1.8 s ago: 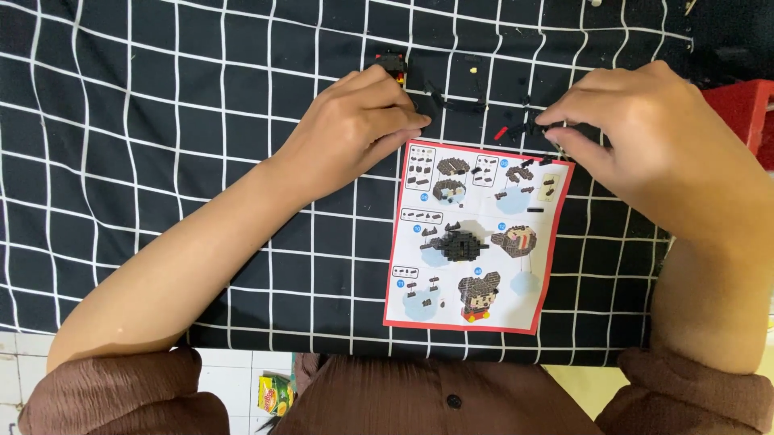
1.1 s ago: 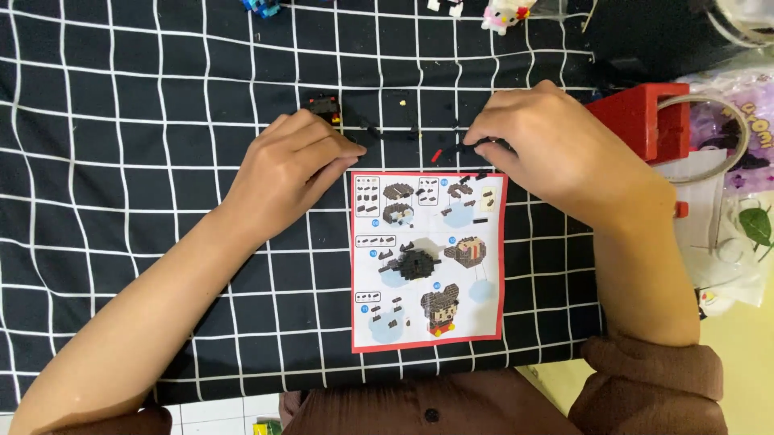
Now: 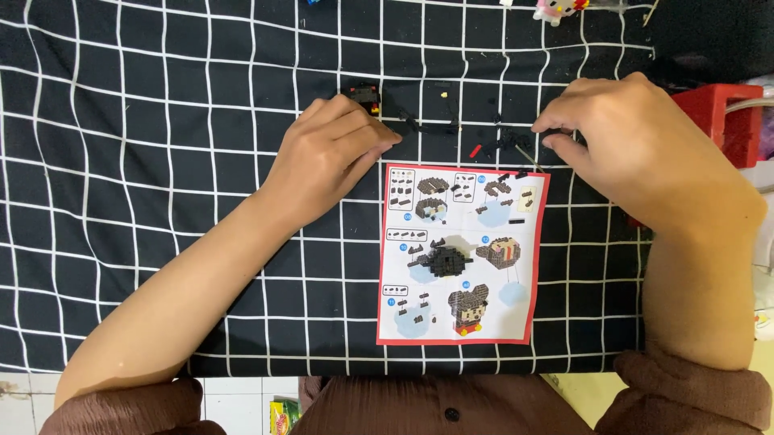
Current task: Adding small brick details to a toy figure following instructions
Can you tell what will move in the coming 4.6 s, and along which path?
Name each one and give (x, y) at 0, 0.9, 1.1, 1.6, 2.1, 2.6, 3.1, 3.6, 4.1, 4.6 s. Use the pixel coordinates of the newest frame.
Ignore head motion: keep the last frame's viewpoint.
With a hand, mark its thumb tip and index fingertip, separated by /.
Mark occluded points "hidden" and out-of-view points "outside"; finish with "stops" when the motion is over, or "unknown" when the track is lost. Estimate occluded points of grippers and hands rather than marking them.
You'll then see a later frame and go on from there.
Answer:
long thin black brick: (516, 221) (516, 221) (516, 221) (516, 221) (516, 221) (516, 221) (524, 197) (532, 172) hidden hidden
left hand: (390, 141)/(394, 141) (415, 215)/(428, 217) (414, 214)/(431, 216) (411, 213)/(449, 188) (421, 224)/(445, 188) (429, 257)/(444, 190) (433, 253)/(445, 191) (432, 253)/(442, 193) stops
right hand: (551, 139)/(542, 138) (547, 142)/(538, 149) (550, 144)/(549, 156) (549, 146)/(535, 165) (528, 176)/(522, 189) (512, 200)/(502, 199) (522, 210)/(509, 198) (534, 205)/(520, 186) (541, 200)/(530, 187) (553, 156)/(539, 148)

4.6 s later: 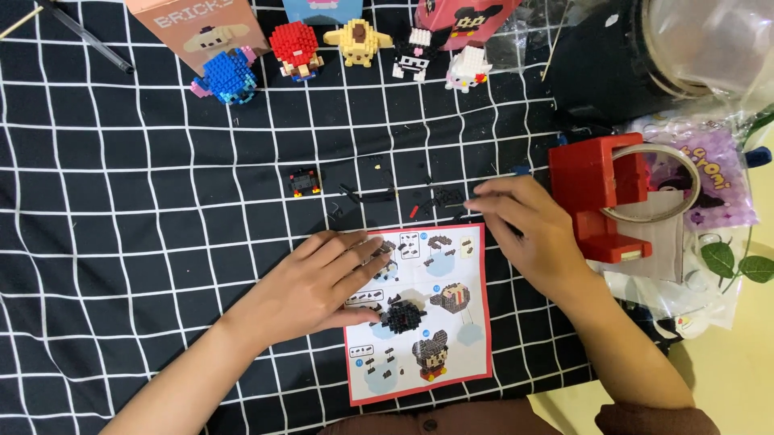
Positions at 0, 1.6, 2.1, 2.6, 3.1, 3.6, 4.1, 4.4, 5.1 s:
tiny black brick: hidden hidden hidden (437, 177) (440, 179) (410, 240) (402, 257) (417, 255) hidden
left hand: (383, 319)/(384, 263) (383, 318)/(379, 262) (384, 316)/(380, 260) (326, 224)/(325, 211) (328, 225)/(332, 218) (329, 221)/(335, 222) (333, 225)/(333, 222) (338, 238)/(341, 232) (354, 272)/(365, 284)
right hand: (481, 209)/(468, 205) (457, 191)/(454, 190) (445, 193)/(441, 185) (439, 179)/(433, 171) (441, 180)/(438, 177) (423, 242)/(411, 248) (411, 261)/(412, 269) (420, 257)/(420, 261) (402, 264)/(404, 273)

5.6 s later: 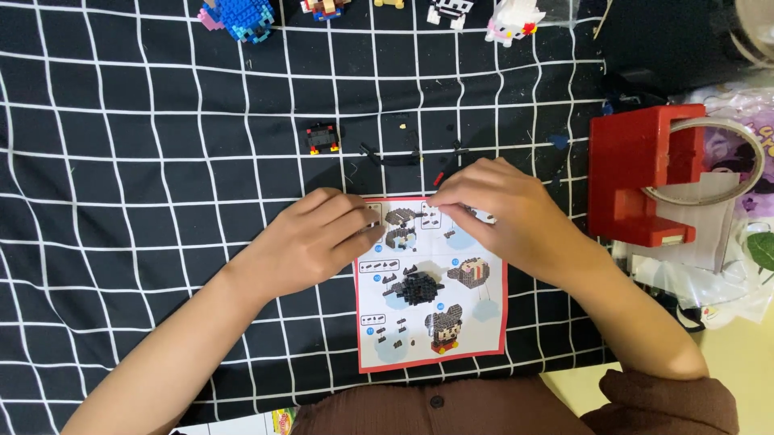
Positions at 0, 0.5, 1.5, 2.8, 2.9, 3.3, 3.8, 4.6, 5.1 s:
left hand: (371, 231)/(375, 236) (351, 187)/(350, 171) (357, 193)/(359, 192) (346, 190)/(346, 190) (345, 189)/(345, 189) (344, 189)/(344, 185) (345, 192)/(346, 186) (347, 193)/(345, 185) (368, 228)/(366, 229)
right hand: (442, 207)/(431, 211) (434, 224)/(417, 227) (495, 164)/(488, 160) (449, 164)/(444, 160) (449, 164)/(445, 159) (441, 217)/(436, 215) (434, 227)/(431, 223) (430, 240)/(419, 234) (427, 242)/(417, 239)

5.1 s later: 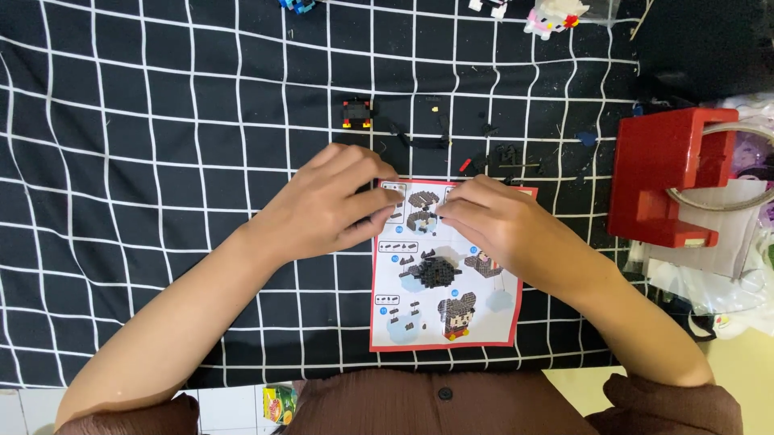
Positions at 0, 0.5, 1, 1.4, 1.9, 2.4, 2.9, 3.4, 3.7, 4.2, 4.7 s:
black brick figure head: (437, 271) (437, 271) (437, 271) (435, 272) (464, 249) (459, 239) stops
left hand: (393, 204)/(391, 205) (397, 210)/(386, 211) (397, 214)/(387, 206) (398, 214)/(387, 206) (397, 213)/(392, 205) (397, 215)/(393, 205) (397, 215)/(392, 205) (399, 223)/(403, 206) (401, 229)/(395, 216) (398, 226)/(397, 215) (386, 178)/(386, 172)
right hand: (449, 224)/(439, 221) (451, 223)/(446, 220) (443, 298)/(436, 256) (435, 291)/(440, 263) (467, 272)/(459, 237) (460, 262)/(455, 226) (469, 268)/(458, 219) (531, 158)/(521, 147) (514, 124)/(491, 104) (516, 132)/(494, 118) (510, 158)/(500, 150)

